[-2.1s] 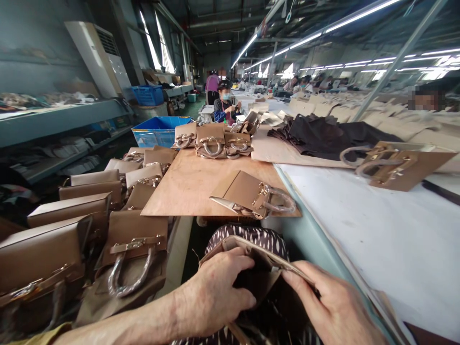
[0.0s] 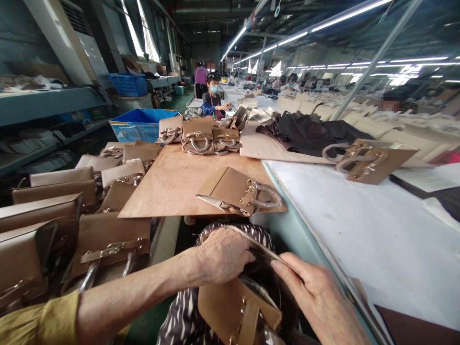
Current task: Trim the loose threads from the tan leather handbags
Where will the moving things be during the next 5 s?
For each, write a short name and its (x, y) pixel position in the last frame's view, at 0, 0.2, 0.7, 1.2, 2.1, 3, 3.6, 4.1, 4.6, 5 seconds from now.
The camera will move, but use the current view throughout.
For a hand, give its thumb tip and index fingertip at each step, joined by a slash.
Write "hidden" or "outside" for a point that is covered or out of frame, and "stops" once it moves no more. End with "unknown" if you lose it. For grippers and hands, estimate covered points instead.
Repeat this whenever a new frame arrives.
tan leather handbag: (252, 302) (251, 301) (253, 298) (257, 298) (258, 298) (260, 314) (259, 312) (251, 310) stops
right hand: (274, 262)/(282, 283) (275, 262)/(273, 273) (287, 271)/(283, 289) (292, 273)/(295, 293) (293, 276)/(301, 301) (298, 277)/(298, 293) (288, 266)/(296, 289) (265, 258)/(262, 266) (264, 255)/(261, 263) (263, 255)/(259, 262)

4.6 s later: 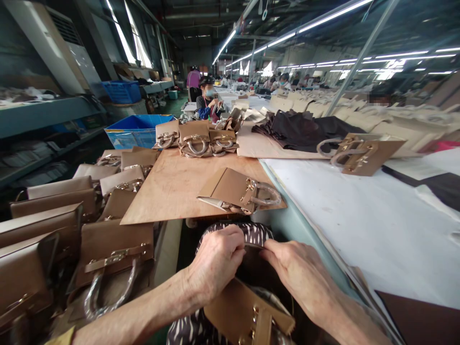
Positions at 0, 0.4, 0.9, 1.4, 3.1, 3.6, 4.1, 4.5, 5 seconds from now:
tan leather handbag: (257, 305) (256, 304) (258, 302) (257, 304) (250, 289) (274, 304) (270, 300) (258, 299) (255, 297)
left hand: (238, 250)/(239, 258) (235, 248)/(238, 252) (242, 252)/(250, 253) (255, 259)/(254, 260) (228, 236)/(238, 229) (247, 259)/(257, 250) (246, 252)/(251, 248) (244, 250)/(249, 249) (244, 252)/(248, 251)
right hand: (267, 250)/(264, 257) (266, 249)/(263, 256) (267, 251)/(262, 256) (267, 256)/(271, 270) unknown

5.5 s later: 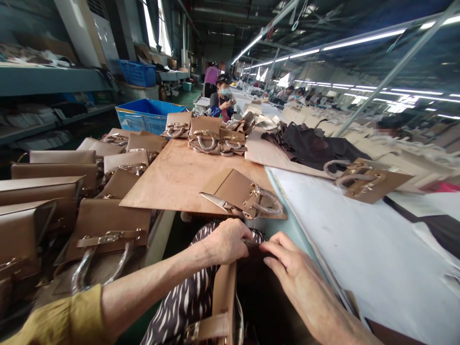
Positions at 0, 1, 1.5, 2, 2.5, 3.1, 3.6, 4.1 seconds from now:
tan leather handbag: (254, 305) (266, 309) (267, 309) (268, 309) (266, 307) (256, 304) (258, 301) (250, 290)
left hand: (246, 256)/(251, 255) (250, 249)/(251, 258) (250, 249)/(252, 257) (250, 248)/(252, 257) (244, 245)/(251, 241) (238, 242)/(239, 250) (236, 265)/(238, 230) (205, 258)/(218, 249)
right hand: (271, 258)/(256, 253) (267, 249)/(259, 248) (267, 254)/(252, 244) (266, 249)/(256, 252) (258, 250)/(252, 253) (251, 244)/(248, 250) (243, 241)/(237, 247) (253, 219)/(259, 229)

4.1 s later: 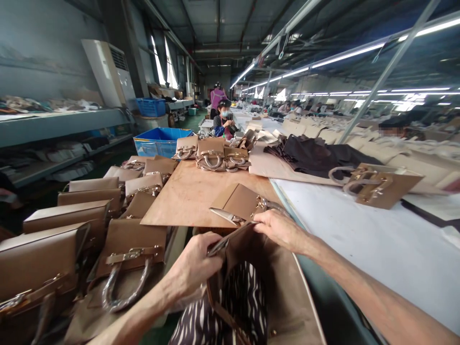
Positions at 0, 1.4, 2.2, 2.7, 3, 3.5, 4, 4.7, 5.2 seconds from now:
tan leather handbag: (259, 292) (237, 306) (247, 310) (245, 311) (243, 310) (243, 308) (245, 307) (251, 309) (251, 307)
right hand: (257, 228)/(263, 237) (264, 274)/(276, 279) (263, 273)/(275, 286) (261, 272)/(274, 287) (260, 271)/(274, 284) (258, 271)/(258, 279) (251, 266)/(252, 277) (256, 273)/(254, 275) unknown

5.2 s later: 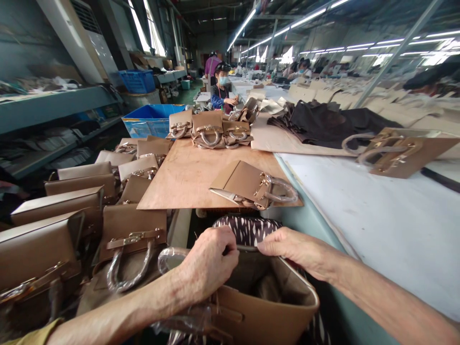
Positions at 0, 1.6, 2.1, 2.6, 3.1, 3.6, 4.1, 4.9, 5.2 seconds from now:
tan leather handbag: (257, 299) (254, 296) (254, 297) (255, 298) (254, 300) (255, 299) (255, 298) (242, 302) (242, 305)
left hand: (229, 253)/(230, 262) (234, 246)/(231, 255) (233, 247)/(230, 256) (234, 249)/(230, 255) (233, 251)/(230, 257) (231, 254)/(229, 259) (233, 252)/(230, 257) (204, 241)/(209, 251) (218, 253)/(218, 259)

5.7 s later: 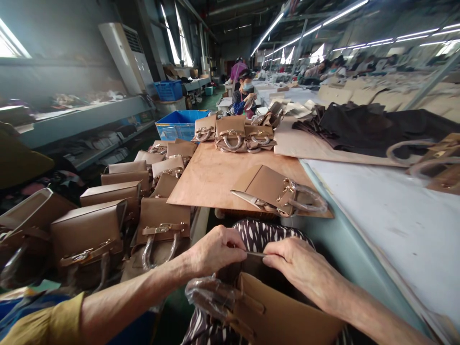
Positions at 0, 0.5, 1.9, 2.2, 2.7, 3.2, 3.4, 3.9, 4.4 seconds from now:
tan leather handbag: (266, 305) (264, 304) (257, 317) (256, 320) (256, 325) (264, 326) (271, 325) (290, 332) outside
left hand: (244, 256)/(246, 263) (242, 256)/(247, 265) (236, 279)/(236, 281) (231, 291)/(234, 281) (231, 279)/(230, 288) (243, 280)/(241, 287) (252, 280)/(245, 294) (256, 291)/(245, 310) (259, 320)/outside
right hand: (264, 257)/(282, 272) (252, 259)/(263, 277) (240, 269)/(263, 285) (239, 272)/(263, 288) (239, 273)/(260, 298) (248, 274)/(251, 297) (263, 272)/(267, 291) (304, 273)/(319, 305) (353, 321)/outside

